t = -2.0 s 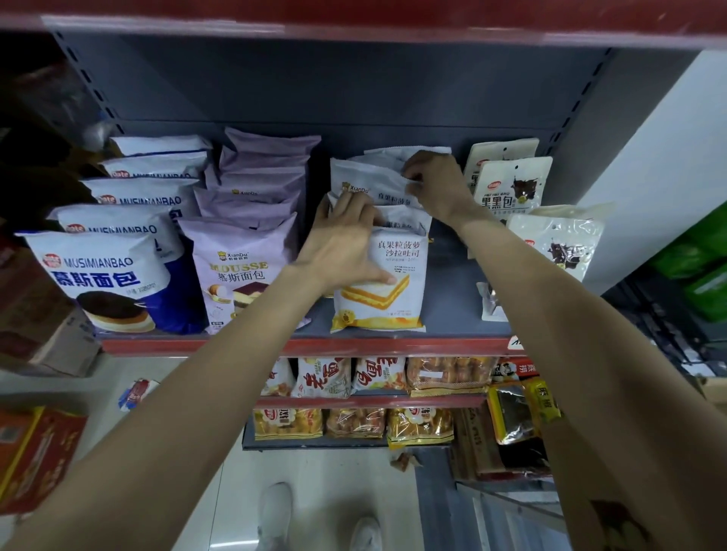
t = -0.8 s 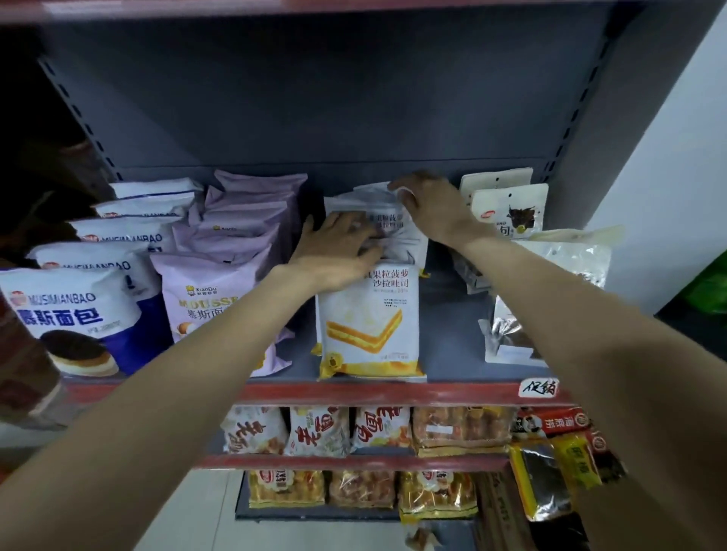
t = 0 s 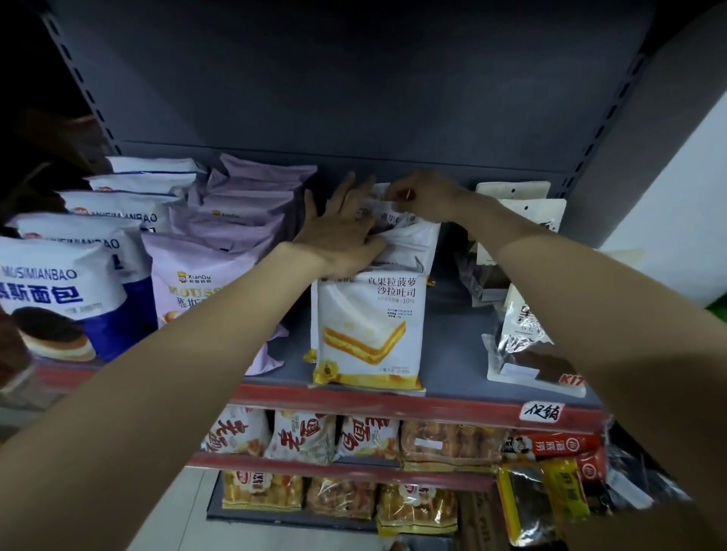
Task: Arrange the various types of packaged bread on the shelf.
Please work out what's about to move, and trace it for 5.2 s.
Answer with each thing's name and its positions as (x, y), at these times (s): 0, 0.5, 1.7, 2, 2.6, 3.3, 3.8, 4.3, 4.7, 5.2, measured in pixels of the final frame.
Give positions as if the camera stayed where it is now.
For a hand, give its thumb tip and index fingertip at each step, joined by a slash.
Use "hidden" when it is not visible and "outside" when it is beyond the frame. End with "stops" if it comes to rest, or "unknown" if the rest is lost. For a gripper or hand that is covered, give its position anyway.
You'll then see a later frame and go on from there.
white pineapple toast packet: (370, 329) (374, 333) (375, 332) (376, 331) (371, 325) (371, 325) (371, 325) (371, 325) (371, 325) (376, 310)
white pineapple toast packet: (398, 259) (405, 265) (403, 265) (406, 266) (378, 254) (378, 254) (378, 254) (378, 254) (378, 254) (377, 241)
white pineapple toast packet: (407, 236) (405, 240) (404, 241) (407, 241) (389, 233) (389, 233) (383, 231) (387, 222) (379, 218) (379, 218)
white pineapple toast packet: (386, 216) (352, 212) (384, 219) (376, 211) (379, 204) (386, 199) (390, 197) (391, 195) (376, 190) (376, 190)
white pineapple toast packet: (386, 193) (398, 202) (375, 180) stops
left hand: (380, 234)/(374, 218) (385, 238)/(377, 224) (388, 238)/(372, 226) (386, 238)/(375, 226) (334, 225)/(370, 218) (340, 203)/(363, 187) (367, 234)/(362, 194) (374, 229)/(364, 184) (364, 229)/(343, 189) (377, 342)/(322, 255)
right hand: (394, 204)/(386, 202) (402, 195)/(411, 181) (374, 173)/(375, 166) (389, 216)/(386, 213) (402, 202)/(399, 187) (416, 205)/(416, 193) (415, 229)/(424, 220) (425, 213)/(427, 205) (431, 236)/(438, 215) (386, 335)/(425, 262)

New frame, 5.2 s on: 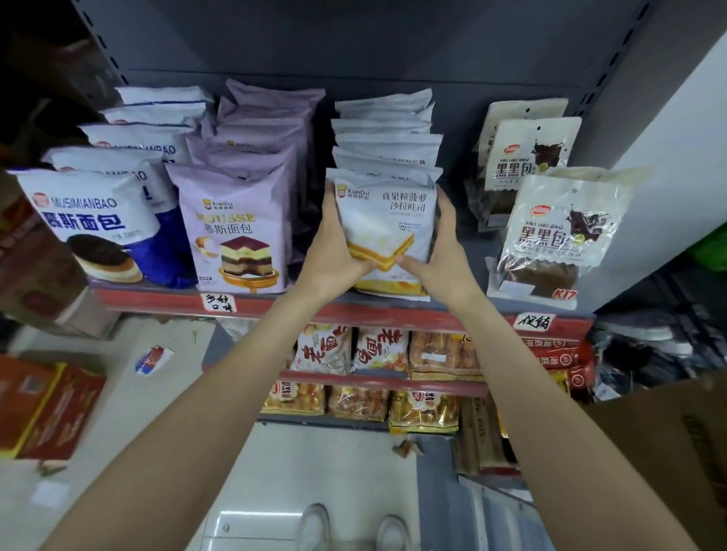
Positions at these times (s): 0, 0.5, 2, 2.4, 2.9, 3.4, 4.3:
cream dark-bread packet: (593, 175) (593, 175) (593, 175) (593, 175) (593, 175) (605, 175) (557, 169)
left hand: (387, 264)/(333, 183) (383, 256)/(330, 171) (376, 266)/(332, 174) (373, 268)/(334, 180) (451, 258)/(446, 213) (584, 265)/(526, 169) (545, 258)/(497, 175)
right hand: (394, 257)/(432, 188) (415, 203)/(419, 190) (393, 235)/(427, 189) (392, 235)/(418, 189) (578, 268)/(570, 233) (650, 193)/(645, 147) (596, 203)/(611, 168)

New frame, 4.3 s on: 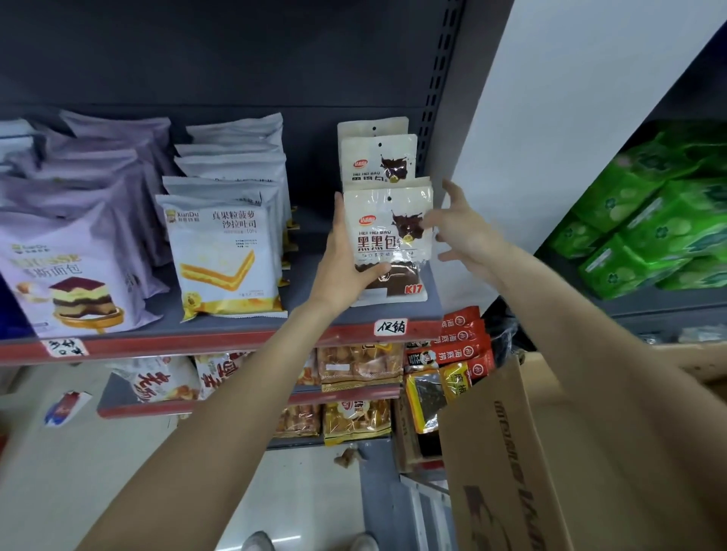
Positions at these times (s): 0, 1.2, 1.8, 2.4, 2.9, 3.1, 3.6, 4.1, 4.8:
cream dark-bread packet: (379, 162) (372, 168) (368, 168) (368, 168) (365, 166) (367, 165) (365, 166) (355, 165) (351, 161)
cream dark-bread packet: (373, 128) (373, 128) (358, 132) (338, 136) (330, 143) (331, 139) (331, 136) (348, 132) (351, 128)
left hand: (391, 267)/(338, 194) (376, 285)/(348, 227) (359, 284)/(340, 234) (359, 282)/(341, 233) (358, 283)/(342, 233) (357, 283)/(341, 234) (362, 280)/(343, 231) (322, 182)/(335, 176) (321, 189)/(352, 211)
right hand: (422, 214)/(438, 180) (380, 158)/(360, 165) (380, 122)/(364, 123) (366, 132)/(351, 135) (332, 158)/(343, 142) (342, 169)/(345, 136) (357, 174)/(348, 132) (382, 148)/(379, 144) (429, 194)/(414, 227)

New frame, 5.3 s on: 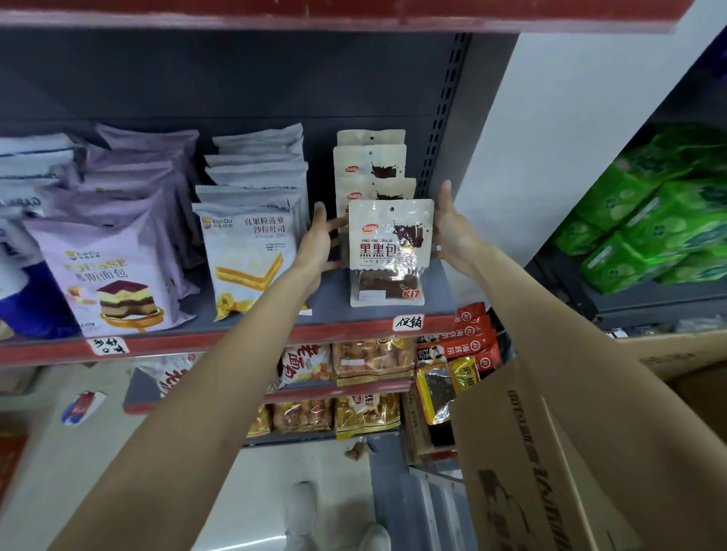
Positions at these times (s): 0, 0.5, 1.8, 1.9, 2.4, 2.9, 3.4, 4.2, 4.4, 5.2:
cream dark-bread packet: (390, 250) (391, 252) (380, 252) (381, 251) (383, 253) (373, 256) stops
left hand: (322, 200)/(355, 218) (328, 171)/(363, 181) (352, 276)/(343, 243) (352, 279)/(344, 245) (350, 271)/(337, 240) (223, 245)/(245, 234) unknown
right hand: (442, 181)/(404, 214) (427, 238)/(423, 230) (409, 248)/(417, 232) (408, 251)/(416, 233) (414, 260)/(428, 230) (365, 248)/(361, 234) unknown

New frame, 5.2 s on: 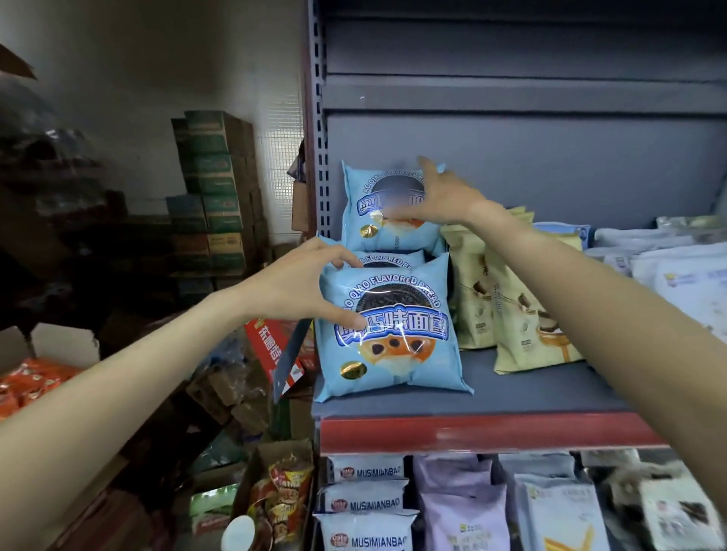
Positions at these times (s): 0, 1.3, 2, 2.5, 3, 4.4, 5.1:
light blue cookie bread bag: (392, 209) (446, 294) (399, 346) (397, 349) (398, 340) stops
light blue cookie bread bag: (390, 327) (370, 323) (389, 267) (365, 264) (365, 264) (403, 264) (405, 261)
light blue cookie bread bag: (381, 259) hidden hidden hidden hidden (380, 244) (380, 244)
left hand: (366, 324)/(365, 266) (378, 345)/(362, 241) (400, 319)/(321, 227) (264, 207)/(287, 221) (312, 183)/(343, 222) (402, 348)/(406, 261) (402, 358)/(406, 260)
right hand: (382, 213)/(417, 157) (447, 322)/(483, 215) (389, 369)/(429, 266) (408, 337)/(393, 281) (385, 332)/(383, 270) (401, 234)/(388, 223) (401, 222)/(394, 221)

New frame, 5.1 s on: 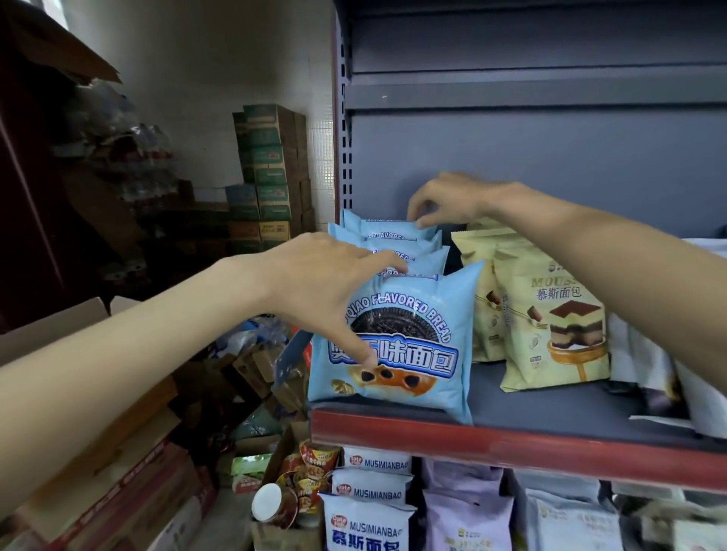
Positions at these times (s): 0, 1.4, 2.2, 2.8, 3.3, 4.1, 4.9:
light blue cookie bread bag: (394, 343) (380, 337) stops
light blue cookie bread bag: (403, 265) (378, 264) (390, 269) stops
yellow mousse bread packet: (554, 318) (554, 318) (554, 318) (554, 318) (554, 318) (554, 318) (530, 307)
yellow mousse bread packet: (479, 290) (479, 290) (479, 290) (479, 290) (479, 290) (479, 290) (477, 239)
left hand: (382, 361)/(404, 264) (363, 313)/(300, 227) (492, 223)/(495, 216) (488, 224)/(486, 208) (476, 229)/(477, 224) (510, 220)/(486, 226) (471, 245)/(483, 230)
right hand: (417, 223)/(412, 221) (379, 333)/(439, 234) (576, 242)/(559, 232) (557, 197)/(543, 193) (529, 217)/(525, 220) (529, 208)/(532, 214) (520, 262)/(538, 254)

